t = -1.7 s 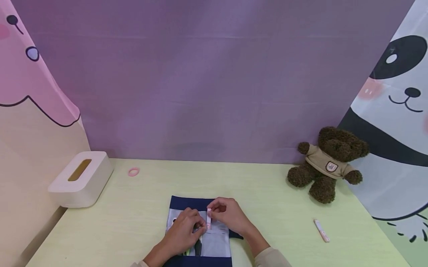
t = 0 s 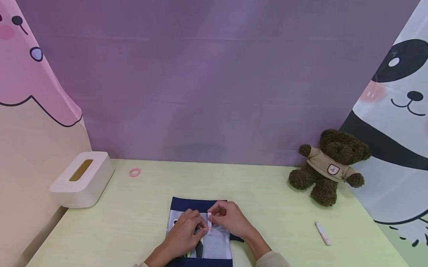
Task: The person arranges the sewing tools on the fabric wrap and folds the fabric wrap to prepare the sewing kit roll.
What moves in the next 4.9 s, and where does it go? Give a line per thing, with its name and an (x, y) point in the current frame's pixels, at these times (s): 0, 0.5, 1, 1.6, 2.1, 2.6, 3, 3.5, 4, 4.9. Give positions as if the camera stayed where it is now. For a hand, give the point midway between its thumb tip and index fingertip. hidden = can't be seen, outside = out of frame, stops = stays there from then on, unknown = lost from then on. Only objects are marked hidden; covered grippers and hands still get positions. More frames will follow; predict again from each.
small pink patterned stick: (210, 223) (208, 225) (208, 227) (208, 227) (208, 228) (208, 229) (208, 229) (209, 230) stops
right hand: (216, 212) (216, 214) (216, 216) (216, 217) (216, 218) (216, 218) (216, 218) (216, 219) (216, 221) (284, 206)

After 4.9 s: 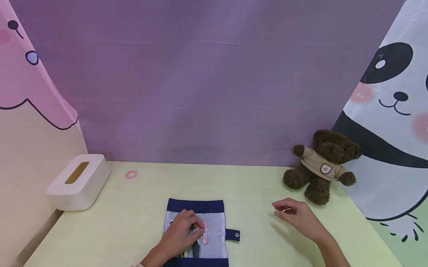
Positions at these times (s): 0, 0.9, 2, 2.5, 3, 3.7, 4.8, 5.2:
small pink patterned stick: hidden (317, 231) (305, 221) (253, 211) (223, 216) (220, 220) (220, 223) (219, 226)
left hand: (213, 226) (212, 226) (213, 225) (225, 229) stops
right hand: (278, 205) (315, 216) (306, 208) (258, 201) (230, 204) (227, 209) (226, 212) (226, 215)

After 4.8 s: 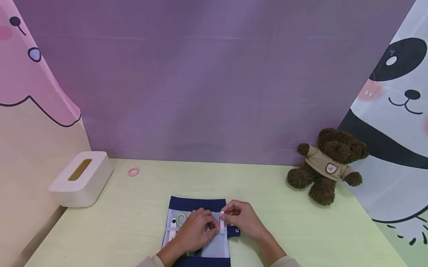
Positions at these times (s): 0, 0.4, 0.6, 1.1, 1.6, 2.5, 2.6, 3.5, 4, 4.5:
small pink patterned stick: (222, 222) (222, 225) (222, 226) (221, 228) (221, 231) (222, 234) (222, 234) (222, 234) (222, 234) (223, 223)
left hand: (227, 226) (227, 226) (227, 226) (226, 226) (226, 226) (223, 220) (220, 215) (180, 195) (182, 197) (178, 203)

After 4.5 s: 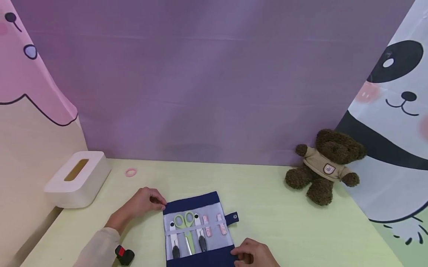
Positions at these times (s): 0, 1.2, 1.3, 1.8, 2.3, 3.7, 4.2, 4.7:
navy fabric tool wrap: (198, 232) (202, 223) (202, 223) (207, 222) (210, 218) stops
small pink patterned stick: (207, 226) (209, 209) (210, 209) (209, 210) (209, 206) stops
small pink patterned stick: (221, 224) (217, 200) (218, 200) (213, 199) (210, 194) stops
left hand: (176, 204) (178, 210) (178, 211) (181, 228) (186, 232) (195, 231) (194, 238) (191, 232)
right hand: (240, 253) (246, 219) (245, 220) (246, 208) (244, 198) (244, 211) (239, 237) (240, 232)

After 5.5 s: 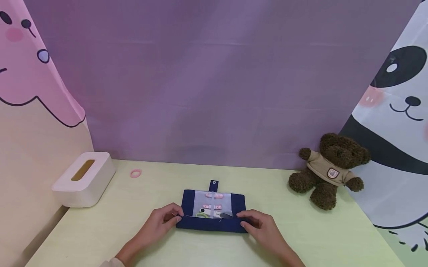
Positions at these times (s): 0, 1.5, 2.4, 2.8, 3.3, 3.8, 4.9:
left hand: (192, 214) (209, 217) (209, 216) (210, 216) (211, 213) (209, 204) (207, 198)
right hand: (246, 216) (242, 215) (240, 209) (237, 215) (237, 214) (238, 211) (234, 195)

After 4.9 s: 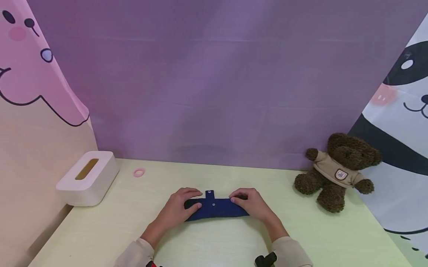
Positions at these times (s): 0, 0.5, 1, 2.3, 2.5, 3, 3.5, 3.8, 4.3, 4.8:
navy fabric tool wrap: (217, 208) (217, 208) (216, 208) (229, 216) (229, 215) (230, 216) (229, 215) (229, 215) (230, 216) (230, 218)
left hand: (211, 198) (213, 204) (213, 203) (225, 208) (225, 208) (225, 208) (225, 208) (225, 208) (227, 208) (227, 211)
right hand: (238, 196) (239, 192) (230, 198) (241, 209) (242, 209) (242, 194) (234, 192) (232, 191) (233, 193) (234, 194)

